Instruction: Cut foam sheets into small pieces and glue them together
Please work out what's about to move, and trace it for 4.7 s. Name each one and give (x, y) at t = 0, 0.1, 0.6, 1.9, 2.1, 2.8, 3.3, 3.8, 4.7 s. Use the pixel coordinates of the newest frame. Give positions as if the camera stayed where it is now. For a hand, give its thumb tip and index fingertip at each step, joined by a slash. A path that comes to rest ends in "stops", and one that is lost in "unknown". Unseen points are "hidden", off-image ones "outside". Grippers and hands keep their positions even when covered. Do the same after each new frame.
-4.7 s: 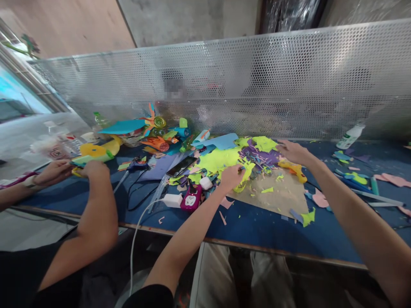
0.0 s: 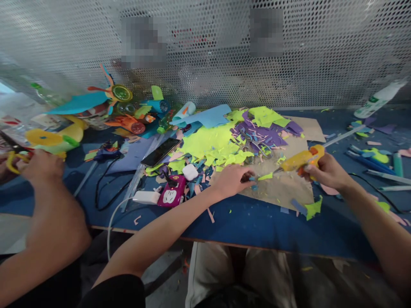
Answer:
yellow hot glue gun: (302, 159) (307, 149) (300, 151) stops
small blue foam piece: (252, 179) (253, 176) (255, 175) (265, 176) stops
left hand: (258, 184)/(255, 178) (259, 182)/(255, 174) (258, 173)/(250, 167) (264, 176)/(263, 180) (263, 176)/(263, 181) (263, 178)/(261, 180) (262, 178)/(261, 178) stops
right hand: (305, 164)/(303, 171) (309, 155)/(305, 166) (312, 148)/(305, 149) (274, 178)/(271, 181) (272, 179)/(270, 181) (270, 180)/(270, 179) (269, 176)/(268, 177) (268, 175)/(269, 176) (267, 179)/(267, 177)

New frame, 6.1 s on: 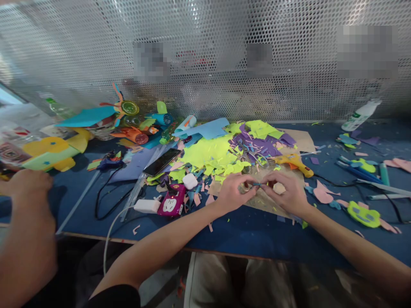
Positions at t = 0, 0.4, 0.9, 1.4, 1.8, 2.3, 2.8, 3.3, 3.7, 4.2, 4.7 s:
small blue foam piece: (259, 185) (259, 183) (254, 177) (257, 179) (257, 182) (254, 180) (255, 182) (254, 181) (257, 182) (257, 181) (259, 197)
left hand: (259, 188)/(258, 186) (259, 185)/(257, 184) (255, 179)/(253, 174) (260, 183)/(258, 180) (260, 185)/(259, 182) (258, 182)/(257, 180) (259, 185)/(258, 187) (259, 183)/(258, 182) (257, 181)/(258, 184) (260, 185)/(258, 184) (262, 204)/(264, 202)
right hand: (263, 187)/(263, 186) (264, 184)/(264, 184) stops

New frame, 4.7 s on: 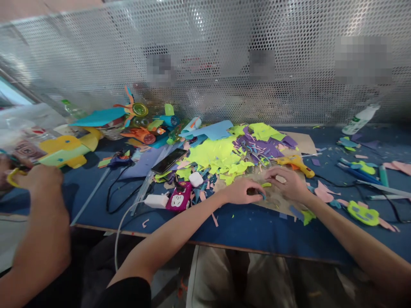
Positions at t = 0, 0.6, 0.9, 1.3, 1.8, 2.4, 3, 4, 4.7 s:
small blue foam piece: (262, 193) (260, 182) (257, 176) (259, 170) (260, 175) (259, 176) (256, 173) (256, 177) (254, 179)
left hand: (265, 199)/(267, 199) (264, 192)/(265, 190) (260, 181)/(261, 180) (255, 176)/(258, 167) (259, 183)/(262, 177) (259, 181)/(258, 178) (256, 176)/(256, 173) (254, 181)/(256, 177) (255, 181)/(254, 182)
right hand: (268, 179)/(266, 180) (269, 165)/(263, 167) (269, 167)/(266, 168) (266, 174)/(263, 177) (262, 176)/(260, 177) (262, 178)/(260, 177) (261, 173)/(260, 174) (258, 176)/(260, 182) (257, 178)/(258, 183)

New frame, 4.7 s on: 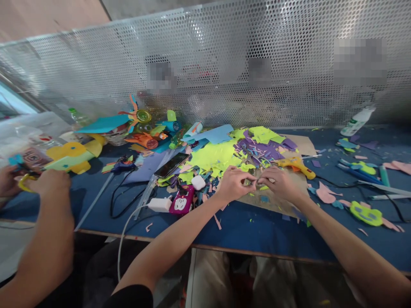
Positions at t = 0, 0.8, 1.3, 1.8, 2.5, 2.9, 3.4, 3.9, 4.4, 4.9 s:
yellow hot glue gun: (296, 163) (296, 163) (290, 162) (295, 164) (304, 157) (294, 167) (290, 169) (287, 172) stops
small blue foam piece: (256, 181) (260, 180) hidden hidden (265, 190) (255, 171) (255, 173) stops
left hand: (257, 182)/(256, 183) (259, 184)/(259, 181) (252, 180)/(249, 187) (257, 183)/(256, 182) (268, 195)/(266, 191) (255, 173)/(257, 179) (252, 172)/(255, 171) stops
right hand: (259, 179)/(260, 184) (261, 181)/(261, 186) (289, 163)/(286, 170) (292, 172)/(304, 169) (296, 162)/(295, 157) (283, 174)/(284, 170) (281, 178)/(280, 174) (282, 181)/(286, 181) (279, 183)/(281, 179) (280, 183)/(281, 179)

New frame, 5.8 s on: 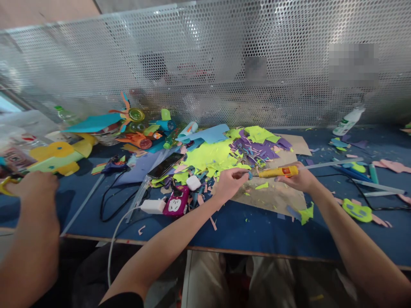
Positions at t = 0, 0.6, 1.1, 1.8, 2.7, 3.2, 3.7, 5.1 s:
yellow hot glue gun: (280, 172) (292, 164) (301, 170) stops
neon green foam cutout: (238, 167) (238, 167) (238, 167) (236, 171) (241, 169) (253, 173) (248, 169) (254, 174)
small blue foam piece: (250, 175) (251, 173) (251, 174) (260, 174) (263, 169) (261, 169) (263, 167) (257, 170)
left hand: (249, 175)/(251, 174) (249, 171)/(250, 173) (250, 173)/(247, 168) (236, 171)/(233, 165) (241, 171)/(237, 167) (253, 171)/(249, 164) (249, 166)/(243, 162) (253, 173)/(240, 180)
right hand: (274, 179)/(279, 178) (292, 159)/(298, 174) (266, 173)/(261, 168) (262, 176)/(261, 175) (265, 171)/(264, 171) (266, 169)/(265, 169) (267, 170)/(268, 170) (259, 173)/(261, 172)

